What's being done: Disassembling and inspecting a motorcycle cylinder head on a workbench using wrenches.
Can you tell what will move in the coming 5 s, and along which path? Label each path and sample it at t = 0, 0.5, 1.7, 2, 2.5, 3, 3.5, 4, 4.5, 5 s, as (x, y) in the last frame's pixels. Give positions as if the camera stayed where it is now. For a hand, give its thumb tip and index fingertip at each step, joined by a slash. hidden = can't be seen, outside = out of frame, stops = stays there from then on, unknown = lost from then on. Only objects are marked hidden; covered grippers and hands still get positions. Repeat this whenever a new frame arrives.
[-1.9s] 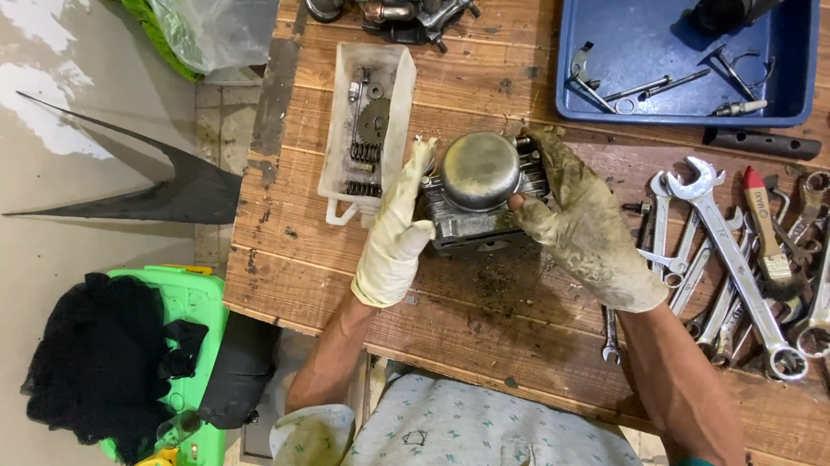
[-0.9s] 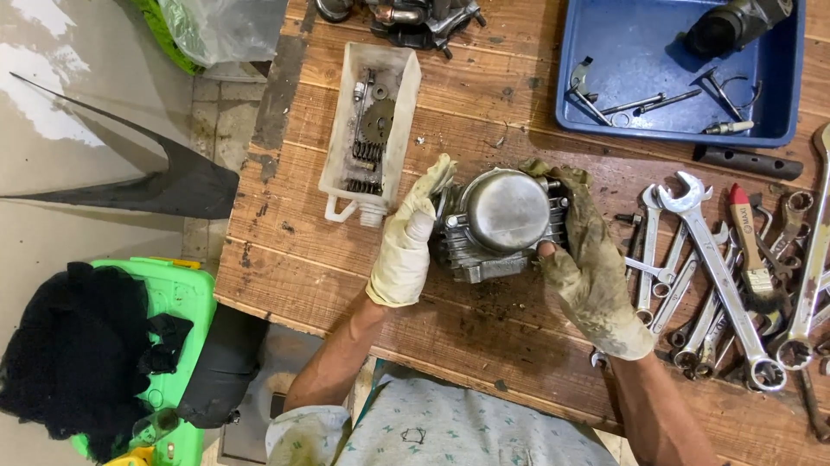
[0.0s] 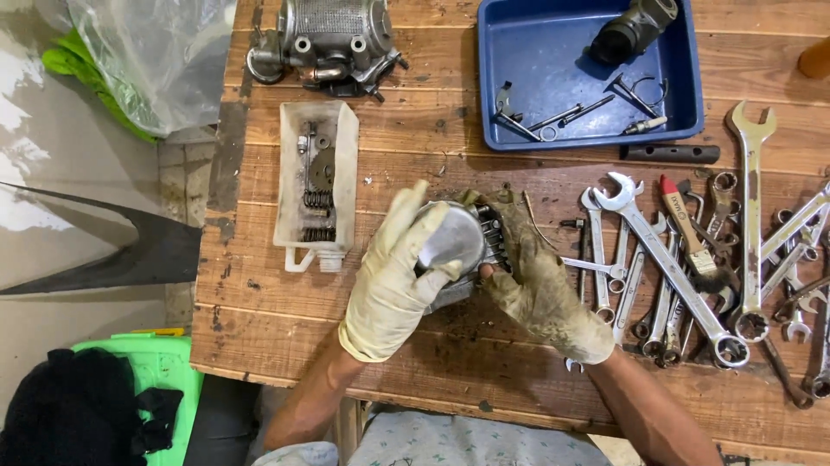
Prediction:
grey finned cylinder head with domed cover: (459, 250) (461, 252) (450, 238) (431, 229) (429, 220) (434, 226) (429, 213) (428, 211) (453, 227) (465, 242)
thin steel engine valve: (516, 127) (516, 127) (516, 127) (516, 127) (516, 127) (517, 129) (519, 132) (520, 137) (524, 172) (702, 110)
left hand: (455, 268)/(438, 204) (447, 251)/(435, 198) (444, 242)/(448, 209) (430, 238)/(430, 198) (451, 254)/(440, 206) (420, 205)/(420, 176) (405, 185)/(403, 163) (402, 184)/(404, 173) (424, 209)/(435, 187) (423, 221)/(434, 205)
right hand: (473, 260)/(491, 193) (474, 252)/(491, 185) (461, 239)/(474, 177) (437, 231)/(448, 170) (444, 207)/(450, 158) (490, 110)/(493, 98) (499, 100)/(501, 100) (566, 99)/(578, 103) (540, 149)/(556, 136) outside

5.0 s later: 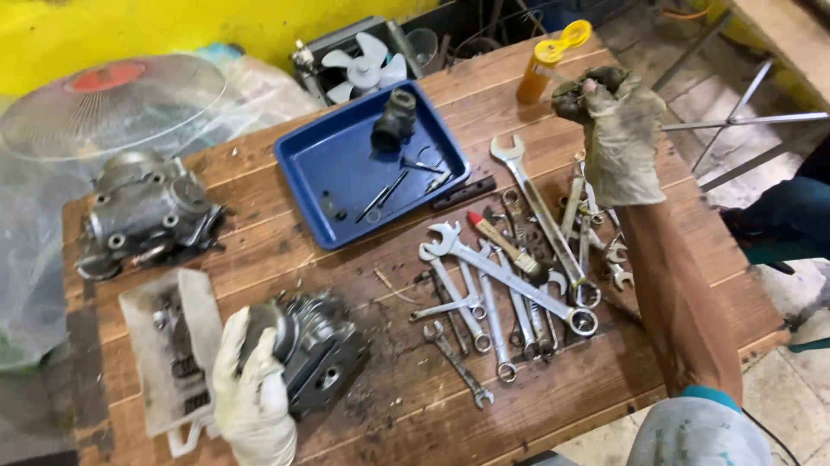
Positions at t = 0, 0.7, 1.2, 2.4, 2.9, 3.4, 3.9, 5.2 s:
grey finned cylinder head with domed cover: (309, 352) (304, 346) (305, 343) (274, 349) (274, 344) (283, 330) stops
thin steel engine valve: (434, 173) (555, 62) (554, 65) hidden (368, 380) (316, 366) (314, 364) (305, 361)
left hand: (258, 354)/(264, 334) (260, 356)/(260, 322) (272, 318)/(275, 286) (245, 376)/(263, 331) (227, 357)/(234, 327) (220, 330)/(223, 305) (221, 334)/(235, 327) (219, 333)/(234, 341)
right hand: (581, 75)/(587, 75) (563, 65)/(569, 63) (568, 61)/(560, 80) (544, 271)/(534, 260) (392, 400)/(395, 370) (372, 354)/(345, 348) (351, 358)/(344, 357) (309, 378)/(317, 344)

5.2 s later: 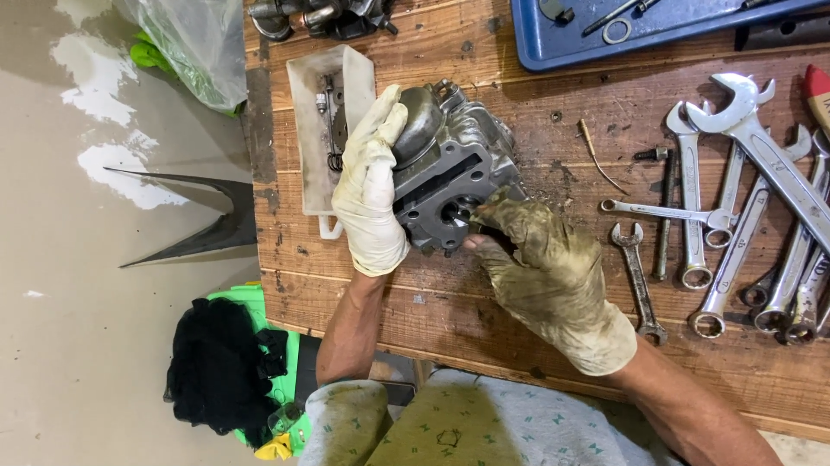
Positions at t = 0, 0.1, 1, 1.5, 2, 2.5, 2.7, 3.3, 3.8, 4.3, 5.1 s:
grey finned cylinder head with domed cover: (451, 168) (451, 169) (455, 173) (454, 169) (457, 175) (456, 166) (451, 162) (454, 166) (449, 168) (481, 160) (485, 147)
left hand: (382, 151)/(396, 167) (382, 149)/(396, 157) (384, 153)/(394, 173) (387, 153)/(410, 164) (390, 157)/(413, 138) (387, 135)/(415, 125) (383, 126)/(409, 110) (377, 127)/(399, 104) (374, 128)/(396, 106) (437, 105)/(431, 73) (443, 78)/(438, 57)
right hand: (464, 239)/(489, 205) (463, 239)/(488, 204) (501, 259)/(481, 224) (482, 292)/(467, 244) (483, 272)/(466, 248) (510, 222)/(517, 176) (505, 211)/(516, 177) (512, 208)/(525, 177) (516, 209)/(527, 169) (525, 182)/(533, 144) (526, 171)/(539, 151)

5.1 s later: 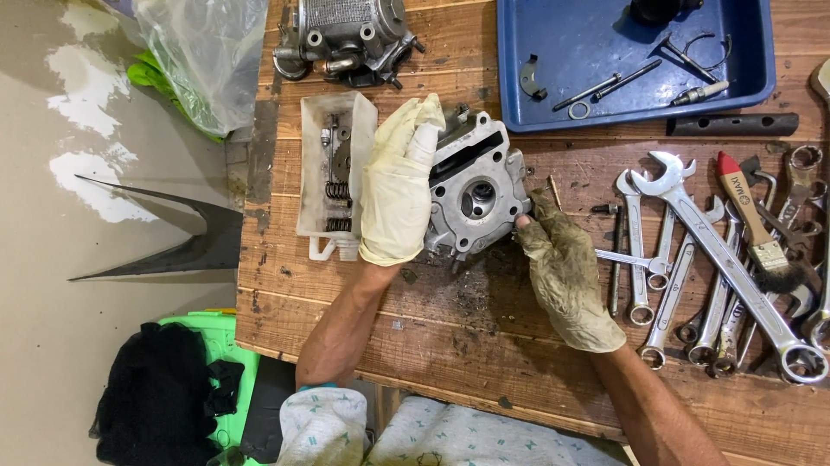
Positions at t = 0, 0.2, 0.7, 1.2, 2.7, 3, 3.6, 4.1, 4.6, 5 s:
right hand: (506, 208)/(516, 195) (505, 206)/(515, 192) (502, 202)/(515, 188) (503, 201)/(519, 186) (519, 201)/(526, 183) (506, 209)/(520, 188) (519, 209)/(532, 191) (508, 230)/(520, 208) (526, 213)/(527, 190) (521, 219)/(525, 197)

